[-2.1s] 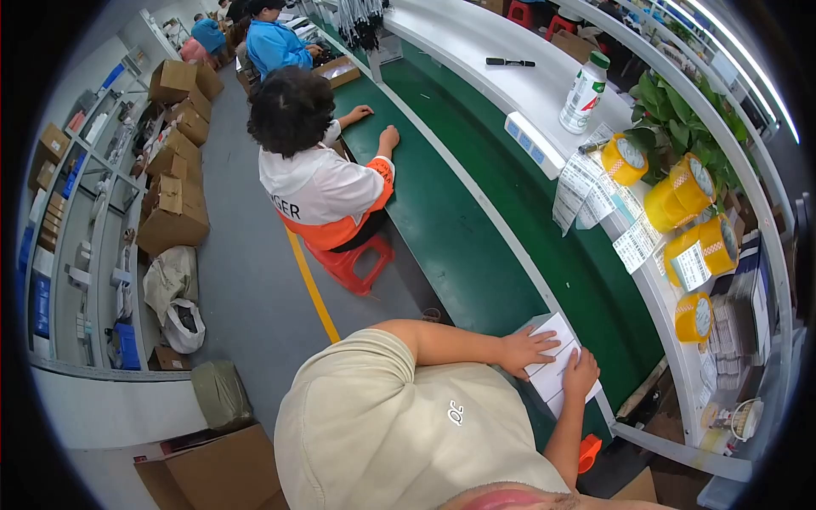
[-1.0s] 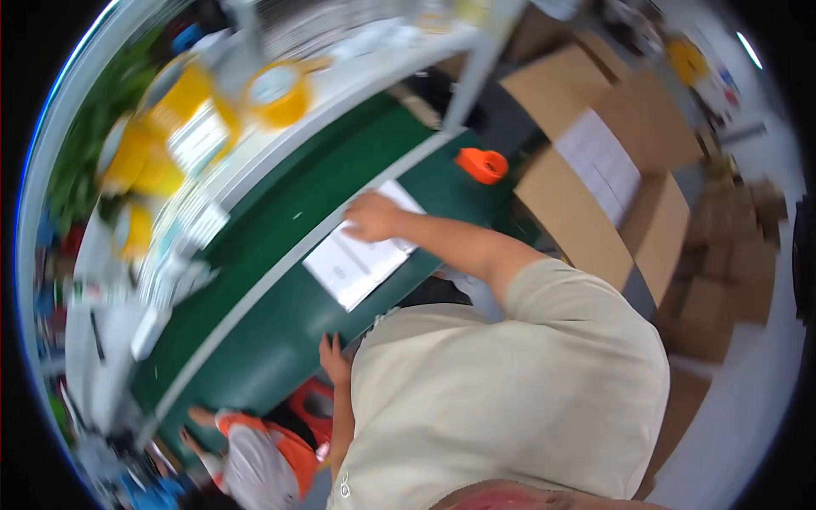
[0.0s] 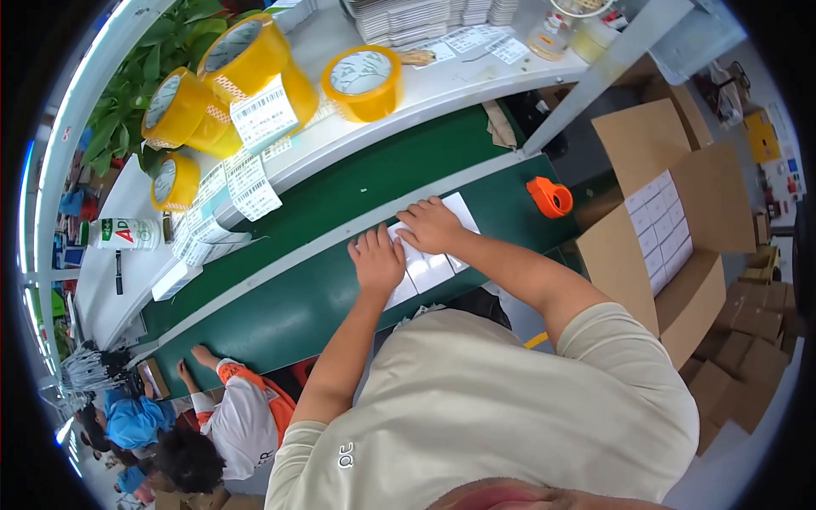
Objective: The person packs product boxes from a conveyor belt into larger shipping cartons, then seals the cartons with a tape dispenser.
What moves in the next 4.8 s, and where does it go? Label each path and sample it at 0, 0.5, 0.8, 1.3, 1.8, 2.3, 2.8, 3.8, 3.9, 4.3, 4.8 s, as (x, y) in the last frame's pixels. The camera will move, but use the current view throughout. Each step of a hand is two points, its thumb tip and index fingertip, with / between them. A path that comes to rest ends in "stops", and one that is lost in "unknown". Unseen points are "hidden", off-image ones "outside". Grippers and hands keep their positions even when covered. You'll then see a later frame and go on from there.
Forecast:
left hand: (396, 242)/(381, 226) (395, 243)/(381, 227) (397, 239)/(383, 226) (397, 232)/(388, 230) (389, 231)/(382, 230) (389, 232)/(381, 231) (396, 230)/(387, 228) (263, 109)/(248, 95) (261, 110)/(248, 96) (261, 107)/(245, 95) (395, 258)/(375, 234)
right hand: (401, 233)/(406, 221) (400, 234)/(406, 226) (402, 228)/(405, 218) (403, 219)/(411, 215) (398, 223)/(408, 223) (398, 224)/(410, 225) (406, 220)/(412, 217) (297, 101)/(298, 59) (294, 107)/(291, 64) (295, 113)/(290, 72) (395, 232)/(383, 212)

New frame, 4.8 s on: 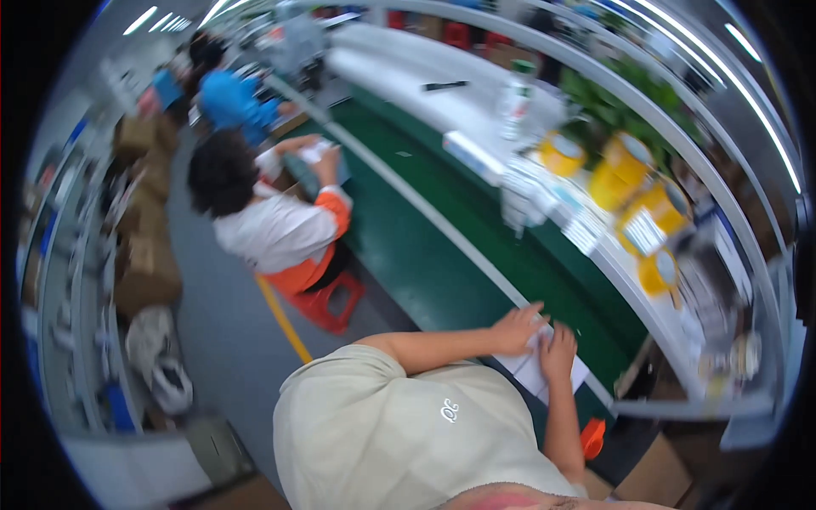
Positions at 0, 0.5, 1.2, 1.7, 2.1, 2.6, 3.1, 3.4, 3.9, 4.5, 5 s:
small white product box: (321, 162) (321, 162) (321, 162) (321, 162) (321, 162) (321, 162) (401, 213) (408, 222) (488, 315) stops
left hand: (531, 345)/(545, 323) (493, 367)/(514, 342) (400, 346)/(400, 345) (370, 324)/(367, 326) (371, 398)/(367, 400) (377, 385)/(372, 384) (401, 211)/(391, 180) (409, 224)/(402, 187) (493, 329)/(494, 295) (525, 331)/(525, 316) (528, 333)/(524, 321)
right hand: (546, 337)/(558, 322) (542, 341)/(553, 325) (549, 345)/(558, 329) (548, 337)/(557, 323) (544, 328)/(554, 316) (541, 331)/(551, 318) (533, 337)/(545, 326) (567, 370)/(592, 367) (550, 386)/(562, 384) (547, 349)/(558, 342) (549, 351)/(557, 347)

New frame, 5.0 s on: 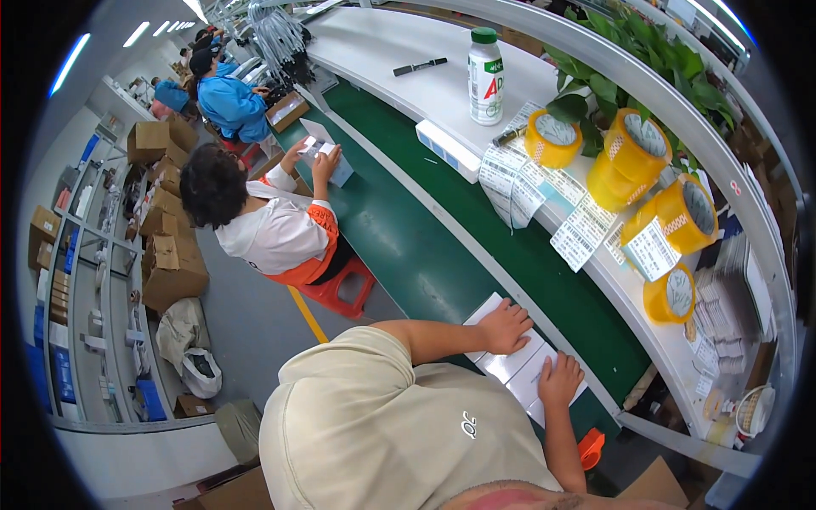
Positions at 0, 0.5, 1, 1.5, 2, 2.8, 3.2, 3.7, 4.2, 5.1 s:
orange tape dispenser: (590, 449) (590, 449) (577, 441) outside outside outside outside outside outside outside
left hand: (527, 339)/(525, 325) (521, 323)/(525, 307) (522, 311)/(526, 294) (540, 315)/(549, 300) outside unknown
right hand: (550, 360)/(560, 355) (580, 396)/(589, 389) (566, 409)/(564, 409) (431, 503)/(425, 499) (362, 508)/(355, 500) (310, 508)/(310, 502) outside outside outside outside

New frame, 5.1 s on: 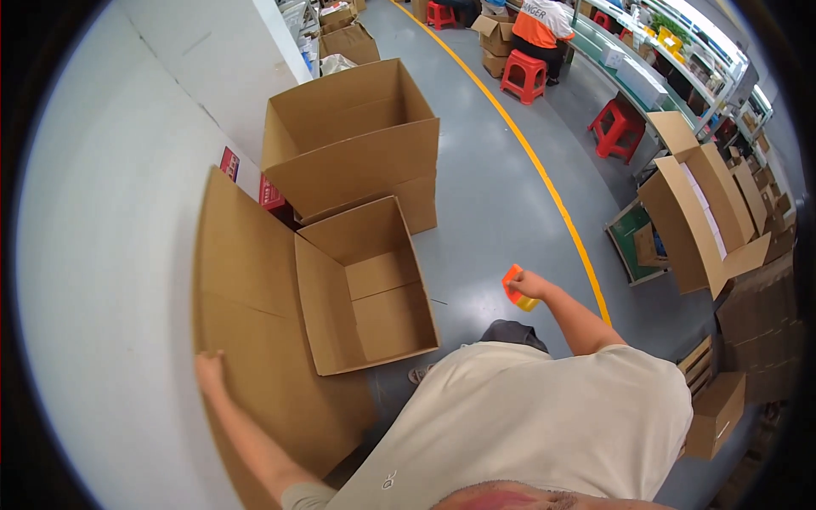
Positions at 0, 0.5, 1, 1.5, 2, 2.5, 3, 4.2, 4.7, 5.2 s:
orange tape dispenser: (519, 287) (488, 297) (516, 298) (604, 310) (594, 322) (621, 290) (648, 237) (604, 299) (652, 316) (612, 304)
large brown cardboard carton: (259, 334) (320, 342) (647, 326) (563, 350) (550, 344) (536, 325) (561, 305) (561, 308) (594, 318) (580, 320)
right hand: (507, 283)/(511, 290) (480, 309)/(483, 312) (507, 295)/(498, 305) (605, 298)/(590, 299) (579, 321)/(577, 322) (611, 301)/(608, 299) (641, 256)/(636, 247) (602, 322)/(598, 316) (651, 338)/(646, 334) (601, 310)/(600, 307)

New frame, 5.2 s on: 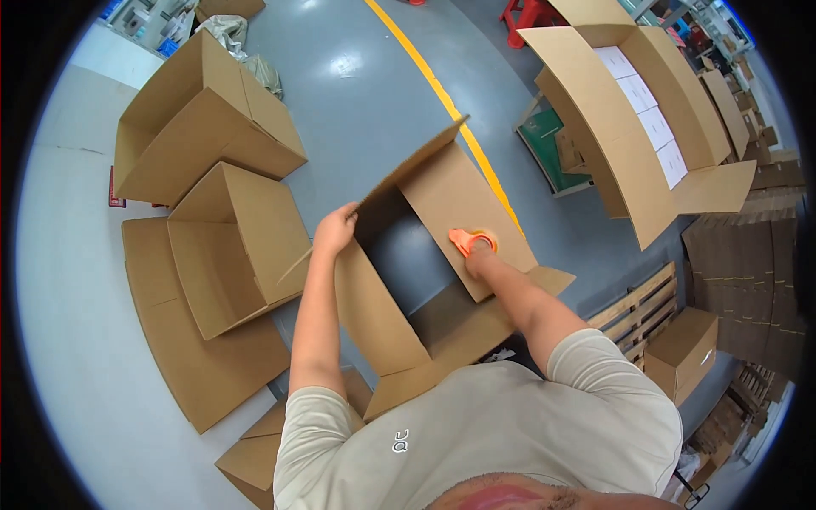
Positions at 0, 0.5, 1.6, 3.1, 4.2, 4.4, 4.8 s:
orange tape dispenser: (472, 244) (388, 322) (387, 212) (490, 234) (343, 267) stops
large brown cardboard carton: (418, 274) (408, 276) (389, 265) (368, 262) (362, 265) stops
left hand: (341, 230)/(335, 218) (343, 236)/(338, 224) (351, 321)/(333, 308) (299, 261)/(275, 271) (321, 264)/(332, 266) (325, 265)/(335, 269) (316, 265)/(325, 270)
right hand: (455, 255)/(455, 250) (406, 330)/(405, 331) (402, 238)/(390, 229) (468, 235)/(479, 239) (351, 269)/(333, 257) (351, 271)/(333, 259) unknown

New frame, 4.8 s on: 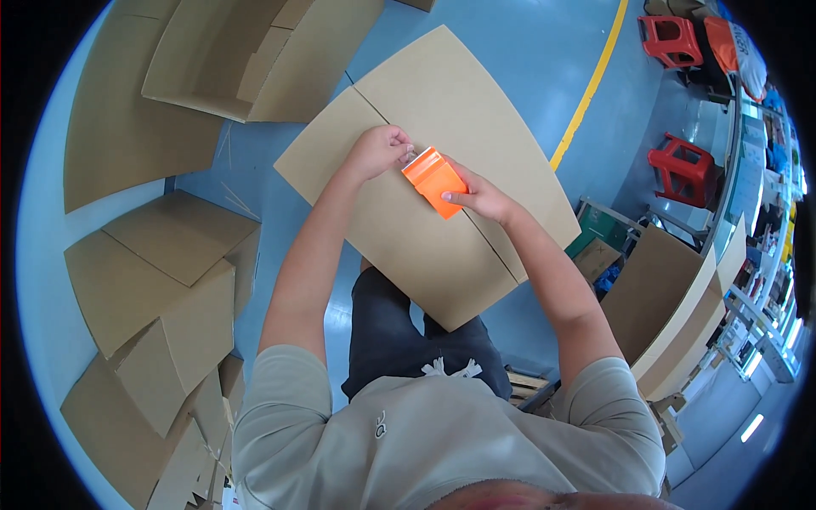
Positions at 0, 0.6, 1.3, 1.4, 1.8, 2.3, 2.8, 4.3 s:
orange tape dispenser: (435, 186) (437, 185) (449, 193) (447, 193) (441, 194) (502, 273) (512, 286) (503, 341)
large brown cardboard carton: (427, 176) (427, 176) (427, 176) (427, 176) (427, 176) (428, 192) (430, 194) (442, 142)
left hand: (411, 136)/(410, 149) (407, 141)/(399, 144) (338, 62)/(336, 65) (349, 73)/(348, 77) (357, 81)/(344, 85) (378, 72)/(352, 72) (495, 241)/(506, 212) (526, 304)/(515, 304)

